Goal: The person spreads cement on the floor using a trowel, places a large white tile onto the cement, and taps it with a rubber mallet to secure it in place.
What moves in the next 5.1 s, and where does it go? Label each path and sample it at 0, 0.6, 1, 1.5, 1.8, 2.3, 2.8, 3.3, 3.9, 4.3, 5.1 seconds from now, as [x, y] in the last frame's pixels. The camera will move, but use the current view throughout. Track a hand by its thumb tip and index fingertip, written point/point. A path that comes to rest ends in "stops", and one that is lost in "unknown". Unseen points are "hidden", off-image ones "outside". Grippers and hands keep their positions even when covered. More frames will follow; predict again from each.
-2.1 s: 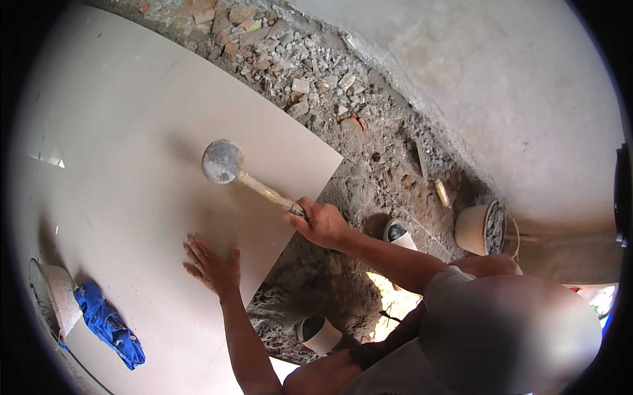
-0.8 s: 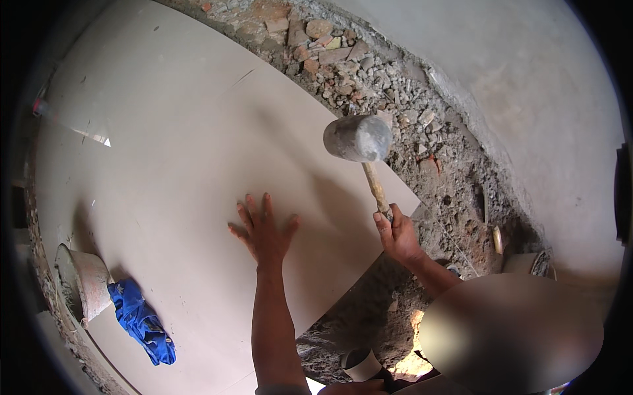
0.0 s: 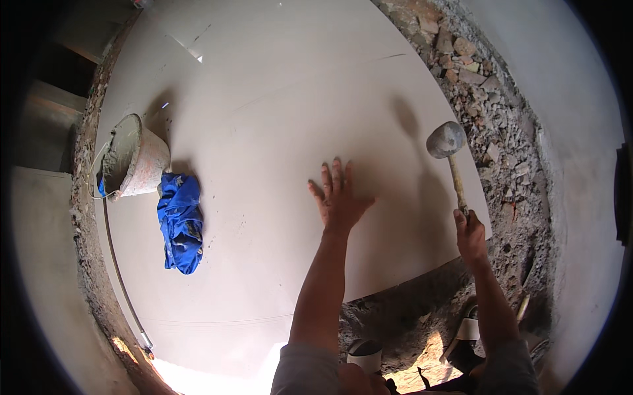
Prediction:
rubber mallet with wooden handle: [450, 151] [411, 132] [382, 111] [342, 114] [321, 93] [375, 116] [396, 203] [464, 212] [252, 311] outside [272, 385]
metal trowel with wooden handle: [530, 276] [530, 276] [530, 276] [530, 276] [530, 276] [530, 276] [530, 276] [530, 276] [530, 276] [530, 276] [333, 318]
right hand: [457, 214]/[462, 221] [426, 186]/[433, 192] [392, 172]/[404, 177] [366, 158]/[378, 165] [342, 147]/[355, 149] [397, 196]/[406, 193] [418, 256]/[428, 255] [498, 272]/[505, 263] [512, 303]/[521, 297] [512, 301]/[516, 295] [371, 321]/[370, 313]

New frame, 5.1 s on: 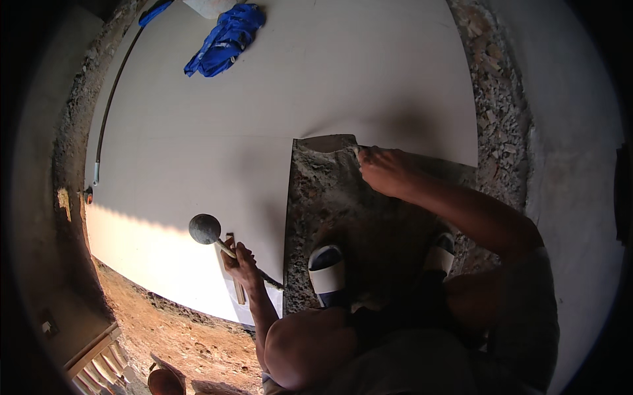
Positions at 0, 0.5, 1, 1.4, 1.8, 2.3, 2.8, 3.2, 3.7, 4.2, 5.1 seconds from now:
rubber mallet with wooden handle: [213, 237] [213, 229] [219, 229] [219, 235] [224, 235] [216, 250] [220, 250] [225, 246] [223, 241] [219, 235] [222, 214]
metal trowel with wooden handle: [334, 144] [441, 171] [457, 175] [412, 179] [404, 173] [373, 157] [366, 212] [341, 145] [368, 199] [400, 207] [446, 173]
left hand: [237, 244]/[234, 239] [240, 238]/[236, 234] [246, 243]/[240, 236] [246, 249]/[239, 242] [249, 247]/[243, 241] [242, 258]/[237, 253] [243, 257]/[238, 252] [249, 254]/[244, 250] [247, 251]/[243, 245] [245, 248]/[239, 241] [249, 234]/[241, 226]
right hand: [367, 166]/[368, 158] [466, 192]/[464, 181] [473, 193]/[477, 186] [428, 195]/[427, 188] [425, 190]/[423, 180] [403, 176]/[406, 167] [397, 219]/[398, 215] [369, 168]/[373, 161] [401, 209]/[400, 204] [422, 221]/[422, 216] [463, 191]/[464, 185]

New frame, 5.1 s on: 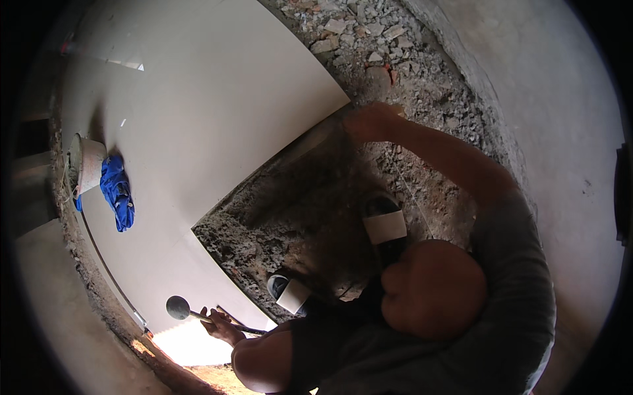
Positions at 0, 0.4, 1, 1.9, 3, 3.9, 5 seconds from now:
rubber mallet with wooden handle: [186, 311] [191, 314] [195, 323] [295, 92] [272, 139] [252, 140] [271, 127]
metal trowel with wooden handle: [322, 136] [363, 175] [320, 195] [454, 128] stops
left hand: [209, 311]/[204, 308] [215, 313]/[208, 310] [219, 320]/[212, 317] [324, 110]/[326, 114] [215, 155]/[195, 161] [215, 157]/[194, 161] [244, 142]/[214, 141]
right hand: [357, 136]/[356, 127] [390, 179]/[389, 169] [359, 201]/[361, 193] [335, 142]/[331, 125] [317, 162]/[321, 150] [293, 159]/[298, 142] [309, 152]/[322, 144]

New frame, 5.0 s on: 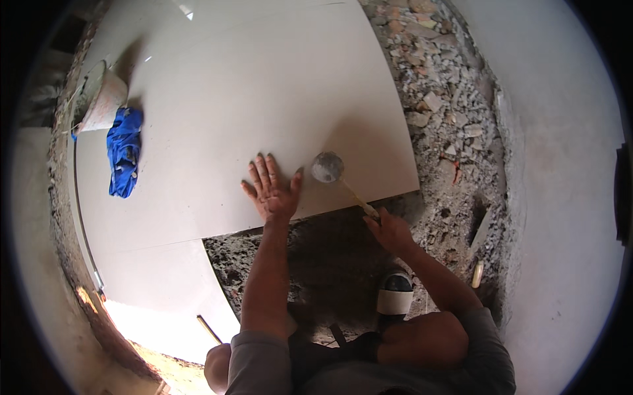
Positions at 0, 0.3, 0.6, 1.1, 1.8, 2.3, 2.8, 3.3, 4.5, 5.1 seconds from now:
rubber mallet with wooden handle: [335, 176] [330, 168] [364, 165] [324, 115] [292, 66] [300, 25] [310, 73] [262, 55] [205, 84] [179, 52]
left hand: [298, 175]/[265, 157] [273, 162]/[246, 154] [248, 131]/[226, 123] [228, 121]/[201, 124] [224, 117]/[191, 134] unknown
right hand: [365, 221]/[378, 216] [364, 215]/[373, 200] [356, 199]/[365, 179] [339, 163]/[349, 153] [317, 107]/[327, 104] [295, 80]/[309, 85] [321, 134]/[333, 132] [280, 94]/[292, 93] [233, 109]/[246, 104] [209, 87]/[225, 86]

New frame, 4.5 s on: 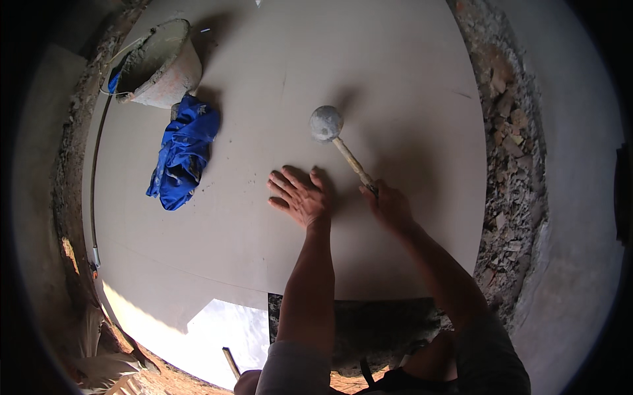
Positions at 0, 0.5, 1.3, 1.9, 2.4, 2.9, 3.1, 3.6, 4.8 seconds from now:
rubber mallet with wooden handle: [332, 134] [307, 72] [433, 163] [458, 185] [433, 251] [461, 258] [458, 230] [432, 257] [366, 255]
left hand: [312, 173]/[280, 170] [313, 173]/[279, 170] [349, 198]/[337, 171] [363, 197]/[359, 162] [374, 256]/[372, 218] [385, 255]/[367, 217] [387, 257]/[365, 221] [370, 260]/[342, 231] [355, 265]/[304, 243]
right hand: [362, 186]/[374, 185] [333, 139]/[349, 144] [438, 231]/[442, 231] [454, 239]/[458, 243] [432, 299]/[440, 292] [443, 296]/[448, 287] [447, 289]/[452, 282] [419, 299]/[431, 285] [378, 291]/[387, 280]

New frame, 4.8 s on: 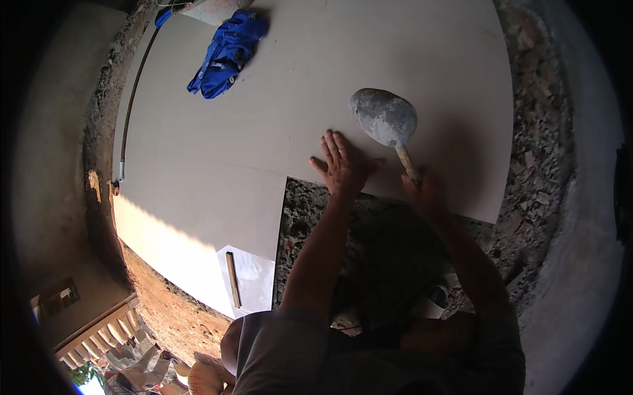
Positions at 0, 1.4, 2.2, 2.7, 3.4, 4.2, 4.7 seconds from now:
rubber mallet with wooden handle: [393, 133] [438, 122] [427, 173] [437, 197] [454, 163] [464, 48] [434, 28]
left hand: [381, 164]/[333, 134] [379, 164]/[331, 133] [376, 161]/[329, 131] [399, 178]/[388, 138] [407, 127]/[391, 94] [403, 73]/[379, 51] [396, 67]/[367, 49]
right hand: [403, 176]/[413, 169] [447, 189]/[454, 186] [439, 231]/[448, 231] [445, 241]/[451, 236] [460, 210]/[465, 210] [469, 109]/[472, 116] [447, 78]/[455, 86]

